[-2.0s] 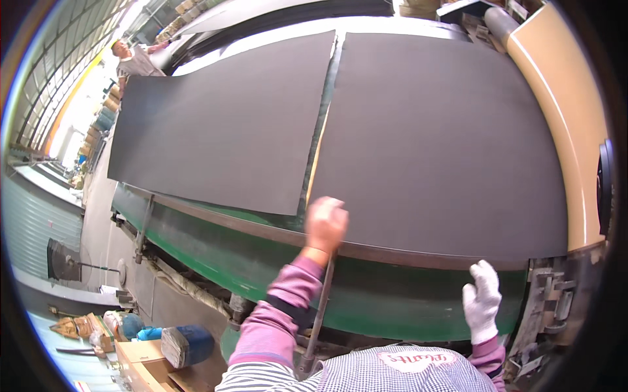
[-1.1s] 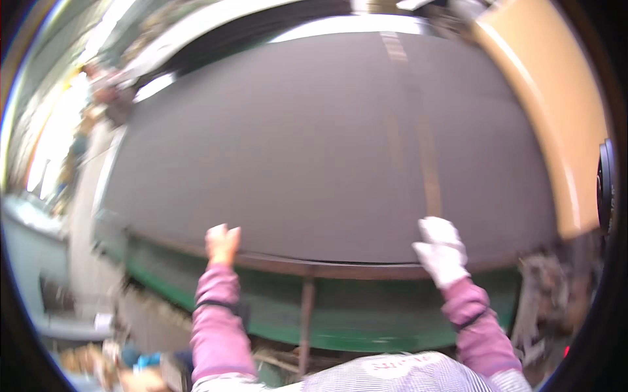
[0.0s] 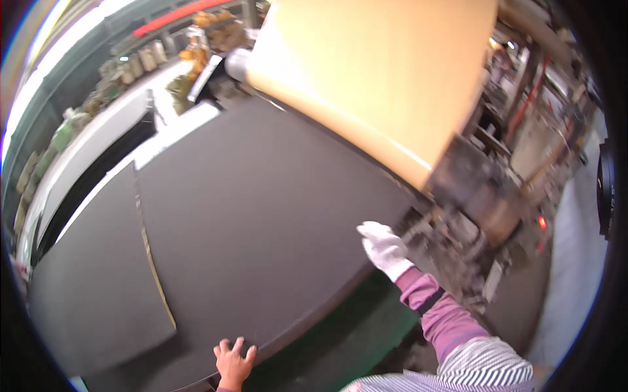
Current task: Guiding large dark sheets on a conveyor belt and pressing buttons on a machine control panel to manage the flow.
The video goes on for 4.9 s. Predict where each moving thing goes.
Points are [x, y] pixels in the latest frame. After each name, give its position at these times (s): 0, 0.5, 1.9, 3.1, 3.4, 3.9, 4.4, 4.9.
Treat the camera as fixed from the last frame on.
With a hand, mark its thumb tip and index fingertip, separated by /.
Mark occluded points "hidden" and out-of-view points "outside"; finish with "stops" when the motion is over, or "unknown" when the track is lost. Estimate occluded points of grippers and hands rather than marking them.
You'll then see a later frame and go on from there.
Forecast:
large dark grey sheet: [240, 225] [236, 236] [228, 250] [197, 250] [197, 250] [197, 250] hidden hidden
large dark grey sheet: [93, 284] [93, 284] [93, 284] [116, 335] [120, 347] [166, 282] [198, 260] [212, 254]
left hand: [254, 350]/[242, 341] [250, 332]/[236, 328] [226, 360]/[211, 346] [185, 374]/[174, 370] [182, 375]/[173, 377] [200, 371]/[192, 366] [236, 349]/[225, 341] [194, 367]/[190, 362]
right hand: [367, 238]/[361, 229] [335, 352]/[337, 348] [411, 363]/[416, 361] [258, 333]/[247, 309] [312, 277]/[294, 258] [300, 296]/[297, 271] [334, 234]/[328, 227] [393, 383]/[401, 381]

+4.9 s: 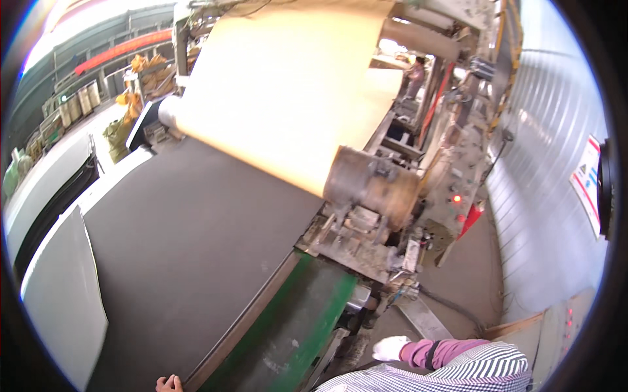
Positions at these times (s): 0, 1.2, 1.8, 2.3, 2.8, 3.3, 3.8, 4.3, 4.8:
large dark grey sheet: [186, 245] [175, 260] [119, 299] [111, 256] [111, 256] [111, 256] hidden hidden hidden
large dark grey sheet: [61, 299] [61, 299] [61, 299] [95, 336] [94, 339] [103, 333] [180, 258] [177, 282] [152, 287]
left hand: [176, 377]/[171, 374] [169, 368]/[165, 363] [198, 344]/[187, 340] outside outside [185, 383]/[177, 377] [218, 345]/[205, 337] [171, 390]/outside [213, 348]/[204, 347]
right hand: [374, 356]/[380, 355] [393, 370]/[399, 369] [383, 337]/[393, 334] [215, 327]/[209, 309] [252, 280]/[243, 270] [277, 242]/[270, 231] [264, 289]/[254, 284] outside outside

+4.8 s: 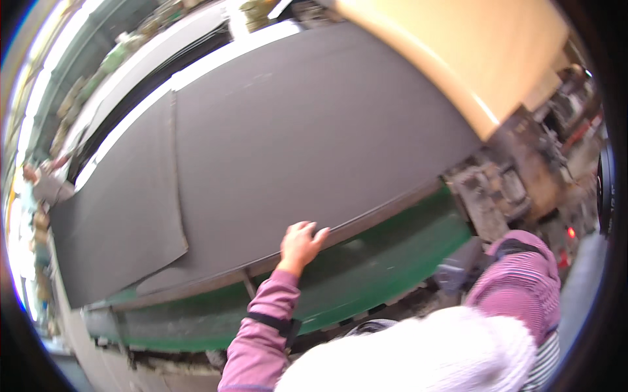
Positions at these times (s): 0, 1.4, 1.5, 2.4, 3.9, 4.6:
large dark grey sheet: [299, 142] [308, 126] [308, 126] [308, 126] hidden hidden
large dark grey sheet: [118, 206] [142, 204] [143, 183] [201, 106] [294, 91] [218, 111]
left hand: [325, 231]/[312, 224] [210, 267]/[189, 255] [226, 260]/[204, 246] [203, 260]/[198, 254] [271, 227]/[250, 222] [232, 231]/[219, 221]
right hand: [346, 364]/[359, 354] [289, 232]/[284, 210] [280, 232]/[280, 215] [365, 180]/[375, 162] [384, 286]/[384, 284] [403, 276]/[407, 278]

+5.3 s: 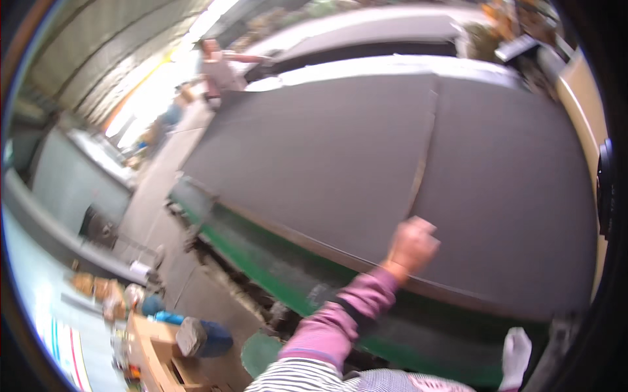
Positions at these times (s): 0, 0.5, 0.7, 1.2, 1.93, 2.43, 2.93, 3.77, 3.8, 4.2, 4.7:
large dark grey sheet: [309, 157] [376, 155] [457, 163] [372, 170] [561, 194] [525, 191] [509, 210] [506, 205] [508, 206] [500, 191] [532, 190]
large dark grey sheet: hidden hidden hidden hidden [301, 144] [301, 144] [301, 144] [301, 144] [301, 144] [301, 144] [356, 149]
left hand: [434, 243]/[431, 231] [344, 235]/[338, 212] [374, 254]/[369, 229] [350, 237]/[340, 231] [407, 267]/[407, 254] [439, 265]/[435, 248] [421, 260]/[416, 249] [433, 265]/[419, 251] [439, 268]/[427, 252] [418, 267]/[412, 253] [359, 235]/[348, 215]
right hand: [511, 338]/[510, 338] [473, 275]/[481, 261] [451, 268]/[464, 250] [527, 289]/[535, 261] [553, 285]/[562, 275] [498, 328]/[499, 322] outside outside outside outside [448, 274]/[460, 249]

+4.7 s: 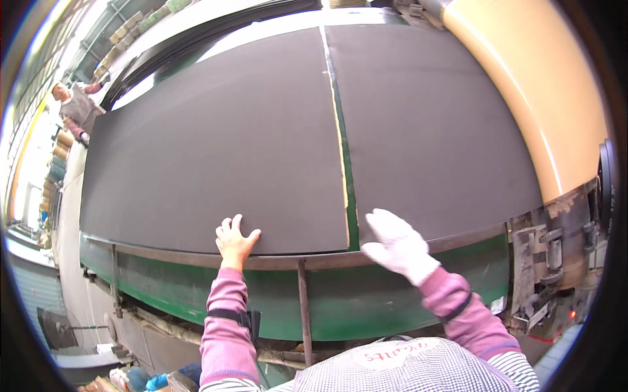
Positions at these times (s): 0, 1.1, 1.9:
large dark grey sheet: [216, 147] [315, 127] [464, 154]
left hand: [258, 233]/[238, 216] [296, 252]/[289, 239] [376, 239]/[377, 224]
right hand: [370, 247]/[373, 216] [494, 204]/[494, 199] [463, 297]/[467, 283]

